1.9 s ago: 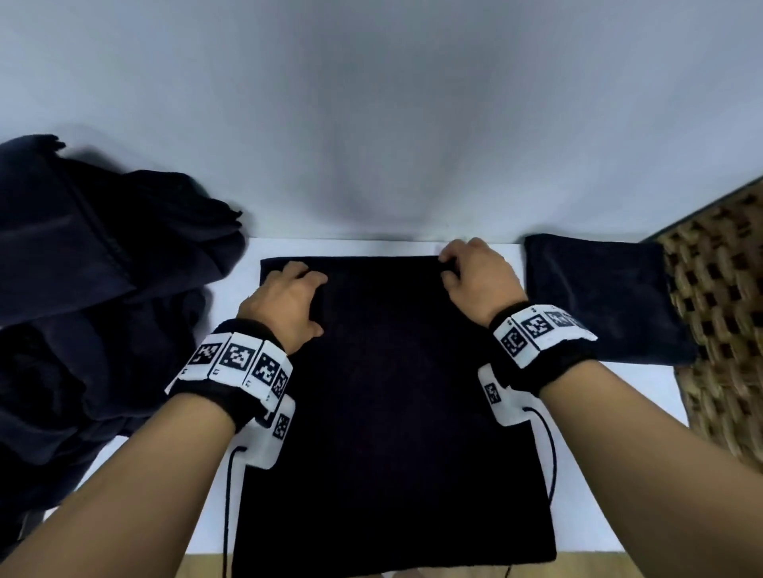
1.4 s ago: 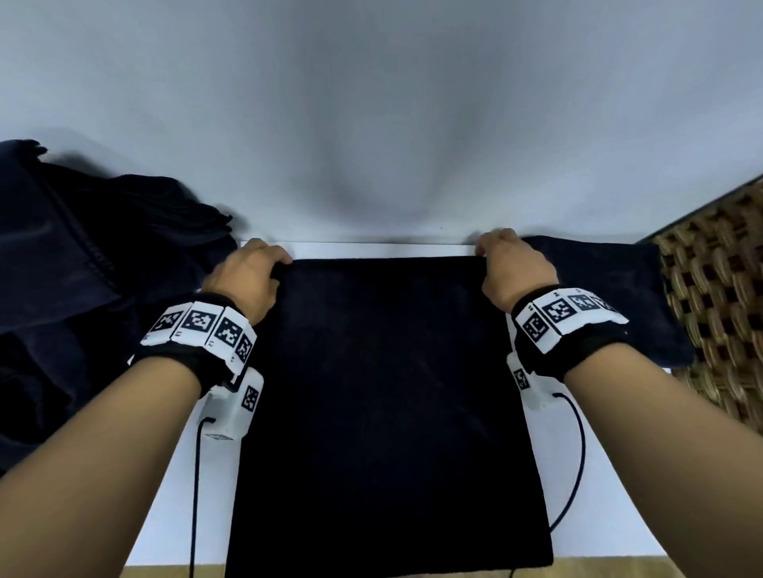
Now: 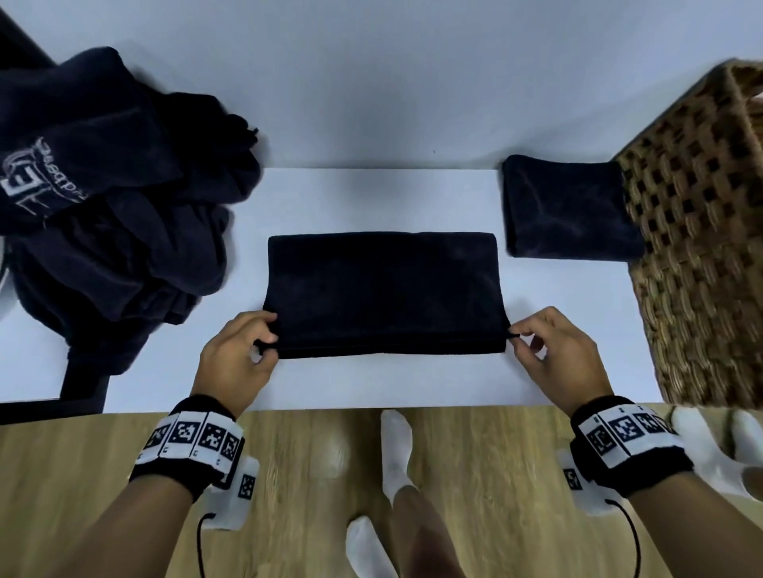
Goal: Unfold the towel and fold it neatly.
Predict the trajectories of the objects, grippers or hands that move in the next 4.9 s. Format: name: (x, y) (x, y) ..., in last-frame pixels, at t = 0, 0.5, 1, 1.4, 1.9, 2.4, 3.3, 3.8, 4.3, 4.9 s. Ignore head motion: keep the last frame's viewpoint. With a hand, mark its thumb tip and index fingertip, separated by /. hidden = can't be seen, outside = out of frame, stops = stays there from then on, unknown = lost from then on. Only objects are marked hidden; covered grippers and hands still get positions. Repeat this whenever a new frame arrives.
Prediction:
dark navy towel with white logo: (385, 294) (380, 301) (385, 292) (393, 305) (390, 295) (383, 255) (429, 237) (549, 215) (543, 218) (569, 218)
dark navy towel with REFORM logo: (83, 137) (83, 137) (83, 137) (83, 137) (83, 137) (83, 137) (83, 137) hidden hidden (66, 165)
left hand: (266, 356)/(268, 350) (324, 316)/(305, 268) (322, 269)/(345, 223) (368, 404)/(360, 367) (364, 410)/(360, 387) (340, 199)/(326, 228) (401, 214)/(377, 208) (544, 197)/(520, 154) (516, 189)/(505, 157) (131, 155)/(128, 105)
right hand: (515, 345)/(510, 338) (446, 280)/(438, 266) (452, 270)/(461, 264) (448, 351)/(457, 347) (449, 403)/(436, 380) (408, 191)/(419, 181) (464, 182)/(483, 192) (611, 162)/(642, 148) (574, 173)/(577, 158) (162, 149)/(151, 119)

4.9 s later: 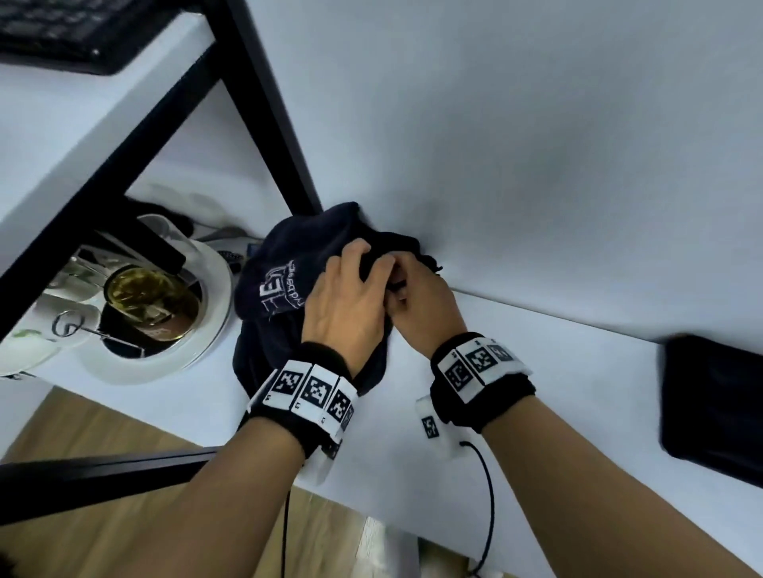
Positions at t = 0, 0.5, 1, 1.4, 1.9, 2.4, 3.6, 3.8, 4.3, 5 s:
dark navy towel with REFORM logo: (298, 268) (382, 257) (700, 262) outside outside outside outside outside hidden hidden
left hand: (369, 301)/(378, 264) (351, 179)/(349, 170) unknown
right hand: (386, 293)/(383, 266) (382, 178)/(393, 161) unknown

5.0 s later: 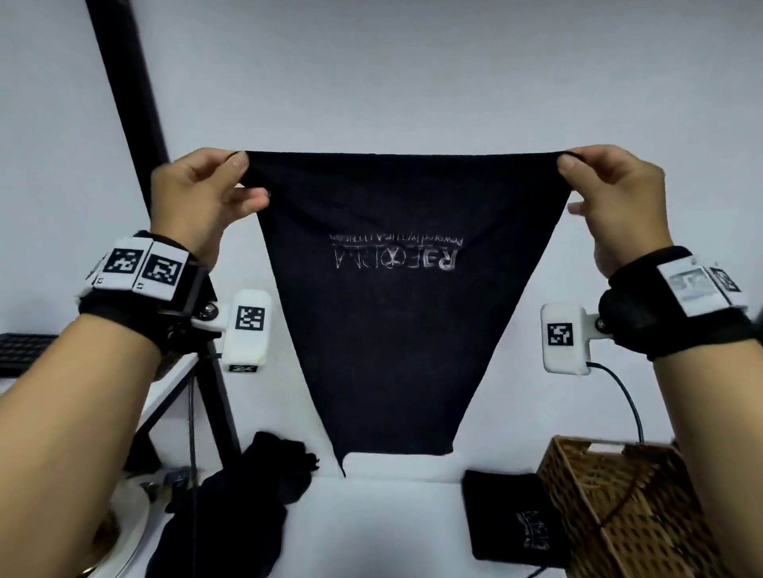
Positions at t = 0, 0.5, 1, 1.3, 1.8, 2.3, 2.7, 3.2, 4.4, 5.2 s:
dark navy towel with REFORM logo: (399, 292) (414, 506) outside outside outside outside outside (382, 467) (386, 465) (380, 575)
left hand: (246, 158)/(248, 167) (199, 413)/(213, 421) (278, 541)/(283, 547) (301, 537)/(303, 542) (324, 516)/(324, 520) (329, 509)/(328, 513) (315, 488)/(316, 485) (272, 427)/(277, 428) (277, 461)/(287, 463) (320, 543)/(327, 535)
right hand: (565, 158)/(563, 158) (609, 396)/(603, 404) (486, 553)/(481, 556) (458, 551)/(459, 559) (449, 527)/(449, 530) (437, 526)/(437, 530) (452, 499)/(452, 504) (507, 436)/(505, 441) (490, 466)/(486, 458) (429, 534)/(420, 527)

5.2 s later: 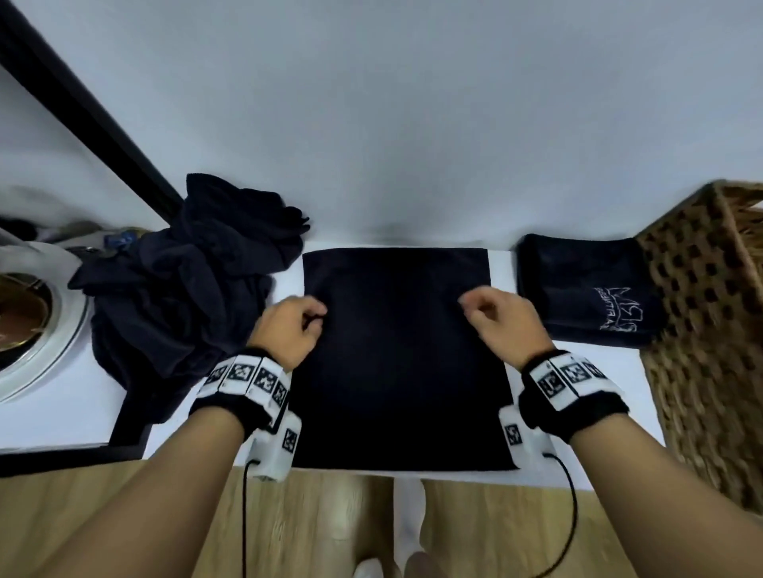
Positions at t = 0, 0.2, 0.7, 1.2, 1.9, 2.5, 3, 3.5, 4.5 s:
dark navy towel with REFORM logo: (399, 358) (399, 360) (400, 359) (400, 361) (404, 373) (401, 369) (403, 345) (403, 370) (406, 393)
left hand: (315, 322)/(325, 312) (342, 284)/(342, 263) (324, 282)/(342, 262) (319, 267)/(320, 247) (282, 375)/(291, 362) (293, 422)/(299, 412) (289, 266)/(292, 265) (295, 412)/(298, 405) (299, 455)/(302, 445)
right hand: (471, 314)/(458, 306) (431, 277)/(427, 263) (467, 253)/(461, 250) (482, 261)/(472, 246) (535, 366)/(530, 360) (515, 422)/(509, 412) (538, 273)/(537, 260) (521, 400)/(515, 391) (529, 452)/(523, 444)

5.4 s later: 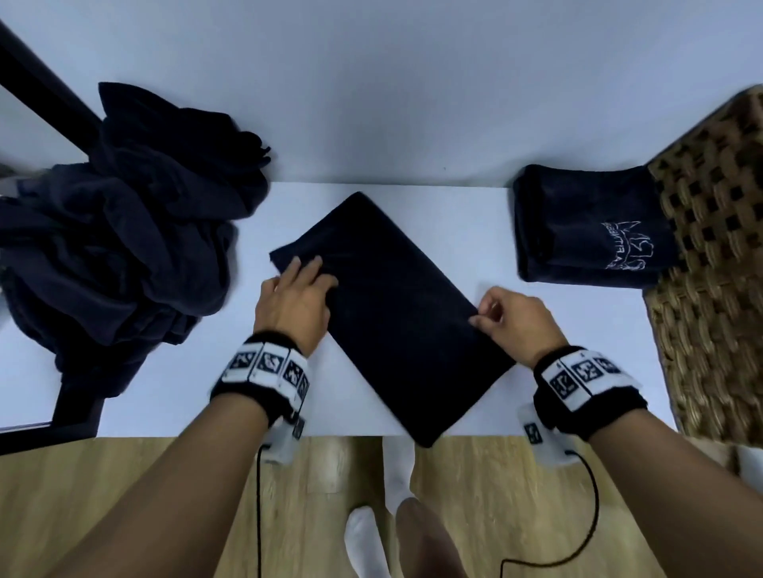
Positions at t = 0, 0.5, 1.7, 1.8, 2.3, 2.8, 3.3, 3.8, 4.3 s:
dark navy towel with REFORM logo: (393, 317) (385, 332) (385, 277) (384, 276) (385, 281) (579, 206) (614, 201) (604, 206) (651, 216)
left hand: (319, 308)/(328, 280) (363, 470)/(358, 416) (333, 222)/(331, 255) (334, 221)/(333, 246) (360, 278)/(340, 280) (520, 210)/(488, 171) (582, 186)/(542, 154) (583, 211)/(566, 176) (263, 187)/(256, 169)
right hand: (474, 317)/(483, 317) (442, 418)/(443, 391) (425, 242)/(439, 260) (426, 240)/(439, 260) (421, 262)/(432, 270) (615, 183)/(641, 188) (660, 187)/(688, 163) (620, 204)/(626, 189) (269, 158)/(269, 154)

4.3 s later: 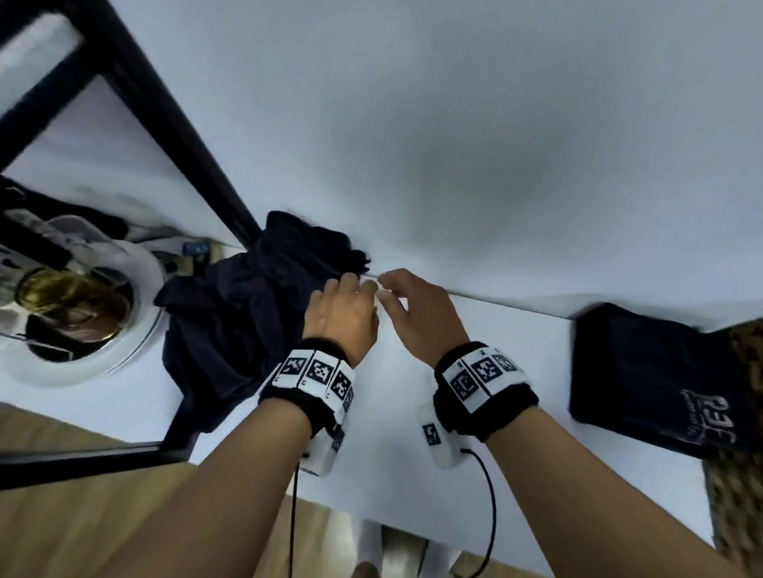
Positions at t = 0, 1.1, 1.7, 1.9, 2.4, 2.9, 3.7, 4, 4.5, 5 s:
dark navy towel with REFORM logo: (304, 256) (352, 208) (756, 462) hidden hidden outside hidden hidden hidden hidden
left hand: (362, 306)/(359, 286) (387, 176)/(349, 143) outside unknown
right hand: (374, 291)/(373, 283) (376, 115)/(378, 119) outside unknown

